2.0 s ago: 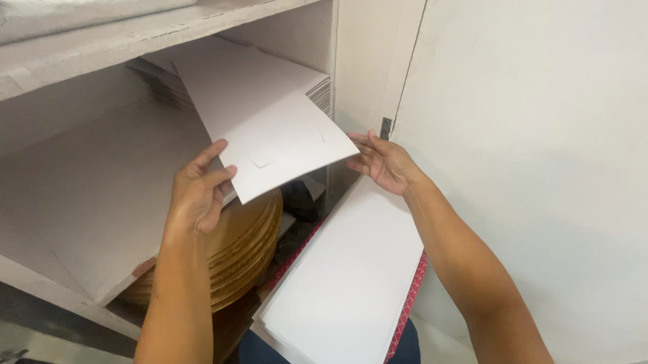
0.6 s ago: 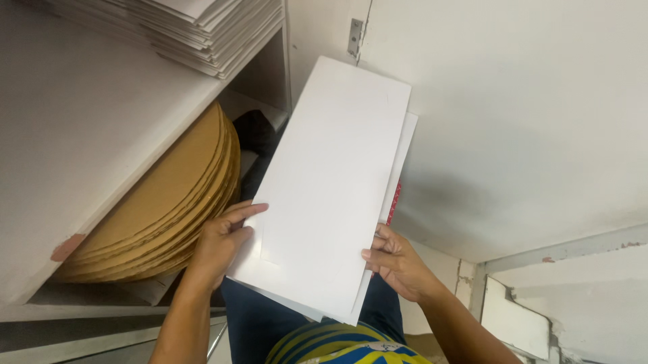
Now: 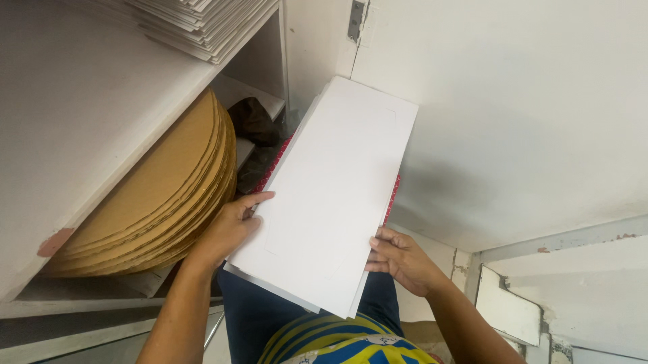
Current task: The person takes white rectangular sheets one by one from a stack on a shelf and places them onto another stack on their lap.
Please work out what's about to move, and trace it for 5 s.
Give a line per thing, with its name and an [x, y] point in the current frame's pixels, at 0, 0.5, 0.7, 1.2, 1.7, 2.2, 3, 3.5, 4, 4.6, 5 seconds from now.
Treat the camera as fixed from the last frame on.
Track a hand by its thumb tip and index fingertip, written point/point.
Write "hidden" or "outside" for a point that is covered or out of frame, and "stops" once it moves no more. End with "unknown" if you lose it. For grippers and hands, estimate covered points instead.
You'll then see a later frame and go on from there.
white rectangular sheet: [332, 188] [334, 188] [335, 188] [319, 214] stops
white rectangular sheet: outside outside outside outside outside outside outside outside [177, 44] [276, 95] [318, 168]
left hand: [258, 221]/[273, 193] [259, 223]/[278, 199] [264, 223]/[278, 199] [225, 87]/[213, 55] [137, 3]/outside outside outside [126, 94]/[88, 73] [162, 165]/[129, 135] [199, 181]/[188, 155] [240, 209]/[236, 184]
right hand: [370, 241]/[356, 236] [377, 230]/[371, 246] [380, 227]/[376, 242] [361, 145]/[352, 156] [306, 73]/[294, 78] [298, 68]/[287, 72] [311, 44]/[293, 49] [304, 4]/[284, 12] [284, 61]/[276, 41] [348, 170]/[345, 145] [367, 232]/[366, 207]

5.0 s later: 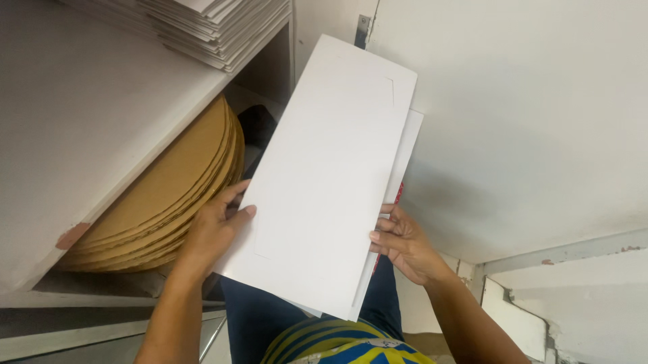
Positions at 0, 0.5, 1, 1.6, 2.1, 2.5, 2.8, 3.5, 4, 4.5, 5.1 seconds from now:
white rectangular sheet: [326, 170] [336, 194] [336, 196] [330, 204] stops
left hand: [250, 208]/[246, 184] [274, 212]/[273, 193] [278, 213]/[276, 195] [277, 188]/[280, 168] [187, 36]/[163, 4] [177, 22]/outside [174, 20]/outside outside outside outside [147, 31]/outside
right hand: [371, 233]/[371, 210] [384, 240]/[381, 224] [389, 226]/[383, 231] [398, 197]/[398, 197] [355, 118]/[349, 121] [316, 86]/[308, 90] [305, 83]/[296, 85] [271, 66]/[264, 68] [266, 66]/[261, 66] [291, 100]/[285, 102] [328, 110]/[314, 118]

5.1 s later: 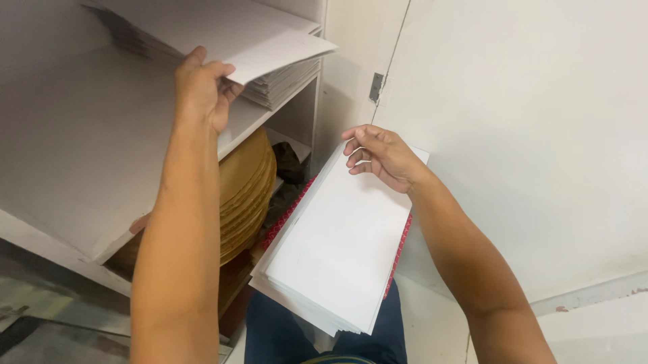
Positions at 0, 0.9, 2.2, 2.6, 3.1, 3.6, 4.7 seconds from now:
white rectangular sheet: [218, 30] [311, 130] [361, 201] [359, 200] [354, 212] stops
white rectangular sheet: [294, 19] [294, 19] [294, 19] [294, 19] [294, 19] [294, 19] [231, 2]
left hand: [230, 72]/[200, 51] [256, 233]/[252, 187] [297, 242]/[311, 221] [303, 235]/[310, 215] [306, 181]/[311, 158] [247, 76]/[231, 57] [245, 34]/[229, 19]
right hand: [357, 130]/[344, 139] [364, 165]/[356, 147] [396, 246]/[393, 235] [395, 242]/[402, 228] [400, 211]/[408, 192] [373, 166]/[366, 153] [378, 167]/[369, 154]

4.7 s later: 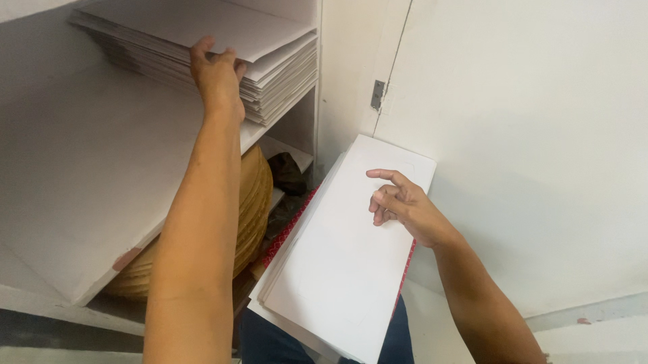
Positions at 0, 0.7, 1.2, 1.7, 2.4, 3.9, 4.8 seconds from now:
white rectangular sheet: [208, 22] [201, 52] [211, 88] [272, 155] [350, 209] [355, 238] [349, 261]
left hand: [229, 53]/[212, 37] [208, 85]/[206, 78] [211, 134]/[188, 117] [237, 236]/[217, 198] [277, 297]/[279, 262] [286, 282]/[291, 249] [281, 179]/[275, 151]
right hand: [375, 194]/[367, 177] [400, 218]/[389, 203] [390, 227]/[377, 213] [408, 189]/[368, 191] [402, 237]/[388, 222] [408, 252]/[399, 257] [410, 242]/[412, 248]

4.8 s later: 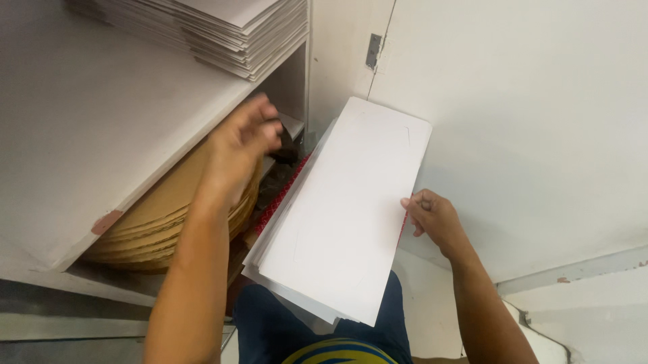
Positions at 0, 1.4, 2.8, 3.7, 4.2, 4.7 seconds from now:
white rectangular sheet: [218, 7] outside [233, 89] [329, 148] [354, 190] [352, 198]
left hand: [271, 132]/[263, 102] outside [205, 179]/[194, 172] [251, 229]/[250, 208] [284, 231]/[291, 214] [296, 229]/[298, 205]
right hand: [407, 203]/[408, 209] [410, 170]/[404, 179] [328, 85]/[310, 89] [369, 239]/[363, 211] [386, 265]/[379, 241] [399, 241]/[406, 257]

